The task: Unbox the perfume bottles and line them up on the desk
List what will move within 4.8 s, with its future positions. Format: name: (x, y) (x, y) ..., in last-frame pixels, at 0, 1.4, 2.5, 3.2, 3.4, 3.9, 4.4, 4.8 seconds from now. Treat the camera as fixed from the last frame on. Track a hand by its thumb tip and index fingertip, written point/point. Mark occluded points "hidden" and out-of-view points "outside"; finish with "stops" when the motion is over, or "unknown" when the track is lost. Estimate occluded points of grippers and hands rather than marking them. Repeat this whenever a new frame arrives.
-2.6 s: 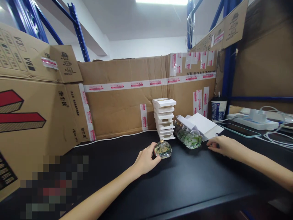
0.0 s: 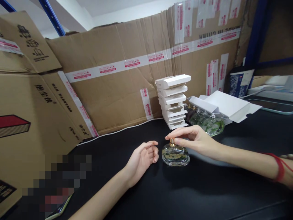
gold perfume cap: hidden hidden hidden hidden hidden hidden (237, 135) (203, 133)
left hand: (152, 142)/(157, 145) (153, 143)/(158, 146) (147, 138)/(154, 140) (148, 138)/(154, 140) stops
right hand: (173, 143)/(166, 139) (174, 161)/(164, 136) (202, 132)/(201, 136) (232, 127)/(225, 122) (231, 130)/(221, 121) (228, 130)/(221, 119) (230, 138)/(232, 135) (196, 131)/(196, 135)

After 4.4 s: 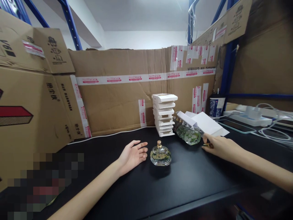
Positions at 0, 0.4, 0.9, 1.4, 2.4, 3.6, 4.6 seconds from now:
oval glass perfume bottle with gold nozzle: (161, 156) (161, 156) (161, 156) (161, 156) (155, 154) (156, 154) (138, 140)
gold perfume cap: (208, 145) (181, 139) (159, 140) (159, 143) (154, 144) (155, 143) (138, 131)
left hand: (141, 141)/(147, 144) (141, 142)/(147, 144) (142, 142)/(148, 145) (141, 143)/(148, 146) (142, 145)/(146, 147) (142, 148)/(145, 151) (138, 149)/(143, 146)
right hand: (203, 147)/(205, 145) (176, 136)/(176, 140) (154, 136)/(154, 140) (154, 143)/(156, 145) (155, 165)/(149, 140) (155, 163)/(151, 134) (156, 158)/(150, 148)

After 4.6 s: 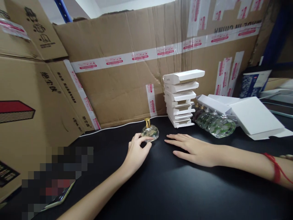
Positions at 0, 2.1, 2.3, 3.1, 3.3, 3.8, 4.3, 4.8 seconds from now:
oval glass perfume bottle with gold nozzle: (150, 133) (139, 126) stops
gold perfume cap: (148, 122) (136, 116) stops
white perfume box with open flap: (256, 117) (256, 117) (255, 115) (262, 82) (248, 81) (249, 85) (274, 133) (274, 133)
right hand: (174, 155)/(165, 142) (237, 86)/(244, 96) (234, 93)/(241, 101) (274, 60)/(267, 65) (265, 66)/(273, 66) (258, 73)/(271, 61) (234, 84)/(234, 76) (221, 99)/(231, 108)

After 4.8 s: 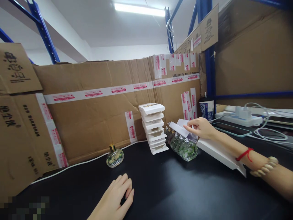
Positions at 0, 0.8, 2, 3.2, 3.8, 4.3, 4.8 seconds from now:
flat white perfume box: (179, 129) (179, 129) (182, 126) (186, 118) (186, 123) (188, 124) (188, 124)
left hand: (133, 189)/(130, 197) (134, 190)/(129, 199) (134, 189)/(130, 199) (134, 190)/(129, 199) (130, 183)/(125, 194) stops
right hand: (184, 126)/(193, 133) (186, 126)/(196, 132) (183, 127)/(179, 126) (191, 122)/(187, 123) (191, 121)/(190, 121) (217, 160)/(200, 137) unknown

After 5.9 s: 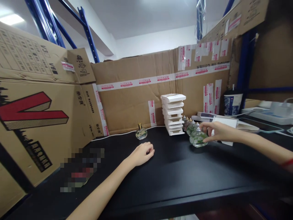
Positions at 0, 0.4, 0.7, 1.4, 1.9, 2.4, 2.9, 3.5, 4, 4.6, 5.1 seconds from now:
green glass perfume bottle with silver nozzle: (198, 138) (182, 142) (181, 143) (181, 143) (182, 144) (182, 144) (182, 144) (180, 149) (182, 152) (185, 152) (185, 153)
silver perfume cap: hidden hidden hidden hidden hidden (208, 130) (212, 127) (191, 142) (188, 145) (182, 139) (182, 140)
left hand: (153, 150)/(150, 155) (151, 147)/(146, 153) (149, 146)/(143, 151) (169, 149)/(167, 142) (180, 146)/(179, 145) (177, 148)/(178, 146) (178, 149)/(177, 147) (175, 157)/(171, 150) (178, 160)/(175, 153) (184, 151)/(184, 146) (184, 152)/(184, 147)
right hand: (203, 139)/(200, 131) (190, 146)/(186, 135) (215, 139)/(210, 133) (210, 135)/(207, 135) (208, 133)/(208, 135) (214, 135)/(209, 134) (208, 130)/(210, 129) (194, 145)/(189, 147) (189, 147)/(185, 149) (184, 138)/(176, 138) (184, 138)/(179, 142)

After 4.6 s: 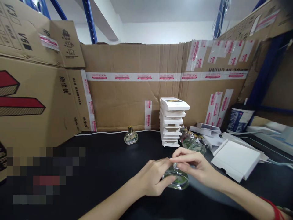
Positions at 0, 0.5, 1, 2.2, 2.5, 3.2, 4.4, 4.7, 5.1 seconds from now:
green glass perfume bottle with silver nozzle: (176, 178) (177, 178) (176, 178) (164, 164) (163, 164) (163, 162) (165, 166) stops
silver perfume cap: (176, 165) (176, 165) (177, 166) (192, 141) (210, 134) hidden hidden hidden hidden
small metallic perfume cap: hidden hidden hidden hidden hidden (201, 138) (164, 139) (168, 138) (164, 145)
left hand: (175, 178)/(177, 169) (175, 179)/(177, 169) (176, 179)/(175, 168) (165, 164)/(161, 160) (164, 163)/(161, 158) (164, 162)/(160, 157) (166, 160)/(165, 148) (164, 153)/(166, 145) (166, 153)/(166, 151)
right hand: (179, 164)/(169, 162) (179, 164)/(171, 166) (177, 168)/(172, 165) (191, 142)/(186, 138) (205, 131)/(202, 131) (201, 142)/(202, 140) (164, 139)/(164, 135) (172, 137)/(172, 134) (166, 143)/(166, 139)

